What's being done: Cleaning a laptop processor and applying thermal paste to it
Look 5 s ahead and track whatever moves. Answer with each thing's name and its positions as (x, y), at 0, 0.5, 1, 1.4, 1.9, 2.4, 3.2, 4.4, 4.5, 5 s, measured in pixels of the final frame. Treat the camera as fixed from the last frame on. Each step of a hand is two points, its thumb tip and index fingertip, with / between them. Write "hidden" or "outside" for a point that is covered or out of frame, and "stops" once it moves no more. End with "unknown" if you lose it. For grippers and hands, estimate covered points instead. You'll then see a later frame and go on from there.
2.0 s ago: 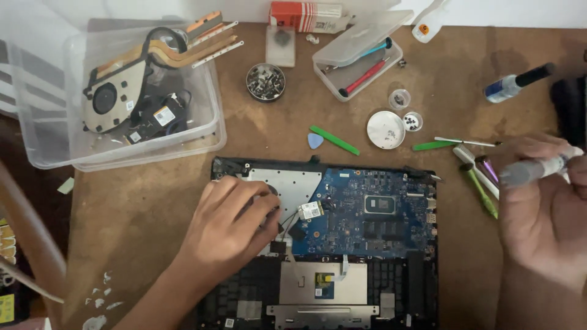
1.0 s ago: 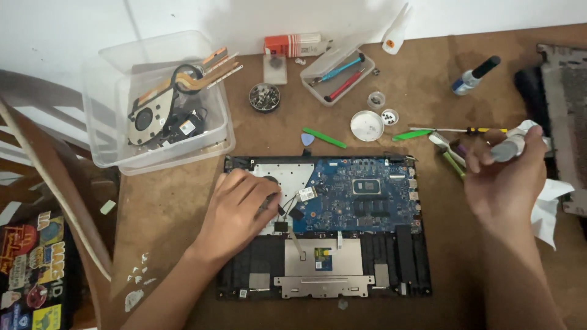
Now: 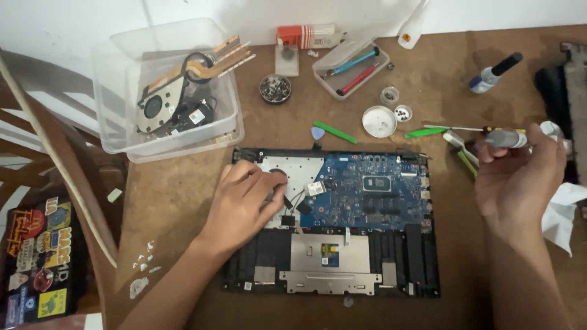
thermal paste syringe: (519, 139) (522, 139) (473, 172) (429, 165) (452, 145) (417, 116) (409, 156) (393, 162) stops
right hand: (524, 126)/(529, 142) (532, 131)/(531, 137) (468, 166)/(524, 158) (416, 168)/(472, 135) (438, 148)/(480, 127) (469, 82)/(409, 88) (449, 145)/(414, 158) (424, 151)/(398, 166) stops

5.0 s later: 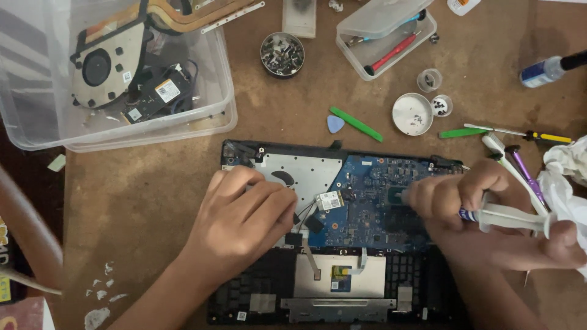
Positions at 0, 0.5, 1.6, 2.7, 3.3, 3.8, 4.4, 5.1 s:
thermal paste syringe: (475, 215) (489, 210) (468, 218) (469, 215) (492, 205) (495, 197) (497, 202) (483, 208)
right hand: (561, 228)/(471, 211) (581, 233)/(492, 200) (555, 232)/(466, 214) (557, 228)/(470, 210) outside/(492, 196) outside/(487, 181) outside/(488, 192) (576, 218)/(477, 195)

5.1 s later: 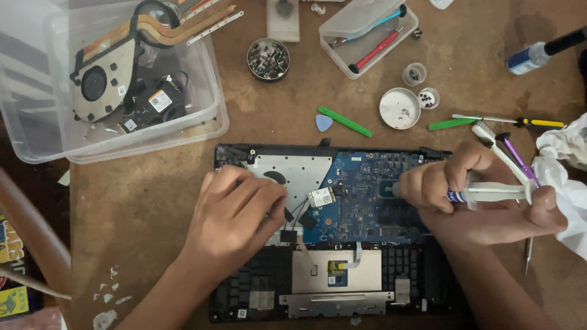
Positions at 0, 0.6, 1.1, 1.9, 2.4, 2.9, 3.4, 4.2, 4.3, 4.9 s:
thermal paste syringe: (461, 195) (464, 196) (462, 192) (485, 188) (461, 190) (466, 191) (461, 191) (471, 193) (466, 194) (461, 196)
right hand: (542, 198)/(459, 184) (547, 199)/(460, 185) (545, 194)/(457, 182) outside/(482, 177) (546, 190)/(457, 179) (555, 192)/(458, 182) (544, 188)/(456, 179) (564, 193)/(467, 183) (556, 196)/(461, 184) (545, 202)/(455, 185)

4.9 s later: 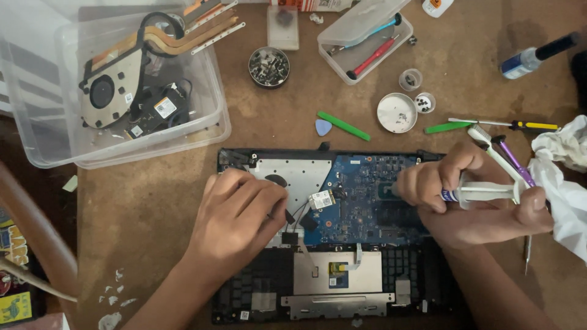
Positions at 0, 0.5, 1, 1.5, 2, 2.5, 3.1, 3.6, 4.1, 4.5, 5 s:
thermal paste syringe: (455, 195) (459, 200) (451, 202) (470, 192) (458, 188) (453, 188) (453, 189) (453, 193) (453, 193) (463, 186) (451, 190)
left hand: (281, 197)/(281, 198) (283, 200)/(282, 199) (287, 209)/(288, 212) (288, 208)/(288, 207) (287, 204)/(287, 205) stops
right hand: (534, 200)/(450, 186) (537, 207)/(455, 191) (521, 208)/(446, 196) (560, 191)/(467, 182) (533, 183)/(452, 179) (528, 181)/(451, 178) (529, 184)/(450, 178) (528, 190)/(449, 181) (532, 193)/(450, 185) (543, 184)/(462, 175) (524, 186)/(447, 179)

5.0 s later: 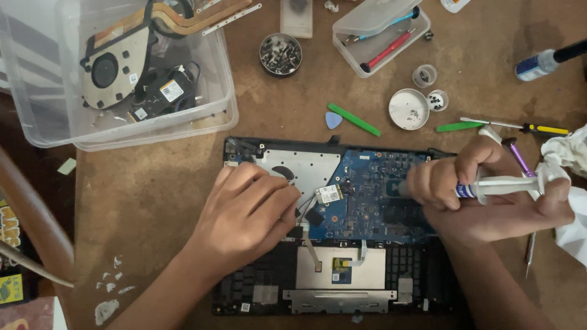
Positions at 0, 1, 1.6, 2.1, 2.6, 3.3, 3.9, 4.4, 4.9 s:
thermal paste syringe: (470, 191) (466, 189) (494, 185) (468, 188) (469, 194) (489, 187) (468, 187) (506, 182) outside
left hand: (291, 198)/(294, 195) (291, 196)/(294, 195) (294, 197)/(295, 195) (294, 195)/(294, 195) (293, 195)/(295, 194) (293, 194)/(293, 195) (293, 192)/(294, 192) (294, 195)/(295, 193) (309, 212)/(310, 214)
right hand: (554, 190)/(464, 179) (554, 191)/(463, 178) outside/(490, 175) (556, 186)/(462, 177) (560, 194)/(466, 182) outside/(489, 179) (548, 188)/(464, 181) outside/(513, 183) outside

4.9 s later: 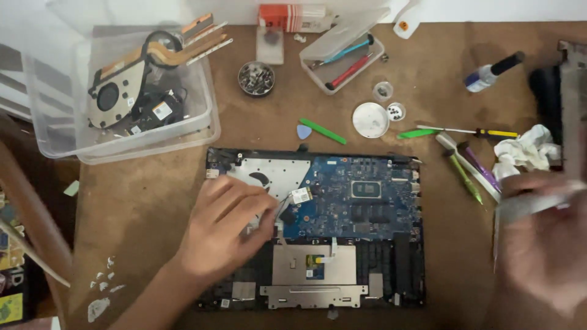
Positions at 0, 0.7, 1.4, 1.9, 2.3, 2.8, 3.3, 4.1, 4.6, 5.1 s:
thermal paste syringe: (547, 201) (493, 177) (431, 166) (421, 165) (424, 169) stops
left hand: (275, 207)/(275, 208) (263, 209)/(266, 206) (267, 202)/(267, 202) stops
right hand: outside/(580, 184) (570, 148)/(493, 173) (455, 160)/(432, 177) (442, 155)/(423, 177) (449, 168)/(427, 180) (455, 173)/(428, 185) (457, 173)/(429, 184) (462, 173)/(430, 188) (467, 174)/(426, 186) (470, 165)/(424, 182)

